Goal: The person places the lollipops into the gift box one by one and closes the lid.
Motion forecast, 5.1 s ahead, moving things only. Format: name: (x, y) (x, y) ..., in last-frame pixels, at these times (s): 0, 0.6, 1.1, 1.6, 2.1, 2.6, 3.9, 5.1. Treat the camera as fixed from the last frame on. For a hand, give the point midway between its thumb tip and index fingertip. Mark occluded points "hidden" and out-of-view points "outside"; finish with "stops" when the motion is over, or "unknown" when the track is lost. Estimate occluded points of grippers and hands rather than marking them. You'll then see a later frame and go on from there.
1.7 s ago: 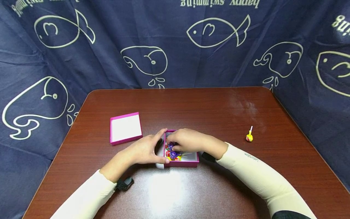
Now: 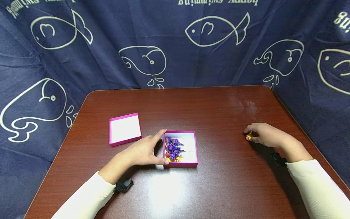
yellow lollipop: (249, 137) (249, 135) (233, 129) (205, 128) (184, 130) (174, 137) (170, 141) (171, 141)
right hand: (250, 137) (250, 137) (234, 131) (206, 130) (186, 134) (176, 139) (174, 143) (240, 125)

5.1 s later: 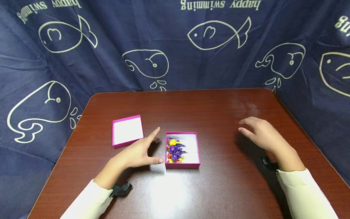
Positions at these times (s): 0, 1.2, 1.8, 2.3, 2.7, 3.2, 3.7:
pink gift box lid: (128, 131) (128, 131) (128, 132) (129, 123) (140, 110) (160, 100) (176, 111)
left hand: (164, 144) (114, 123) (114, 122) (121, 114) (128, 101) (147, 100) (164, 120)
right hand: (242, 127) (157, 105) (139, 116) (140, 109) (154, 97) (178, 95) (192, 116)

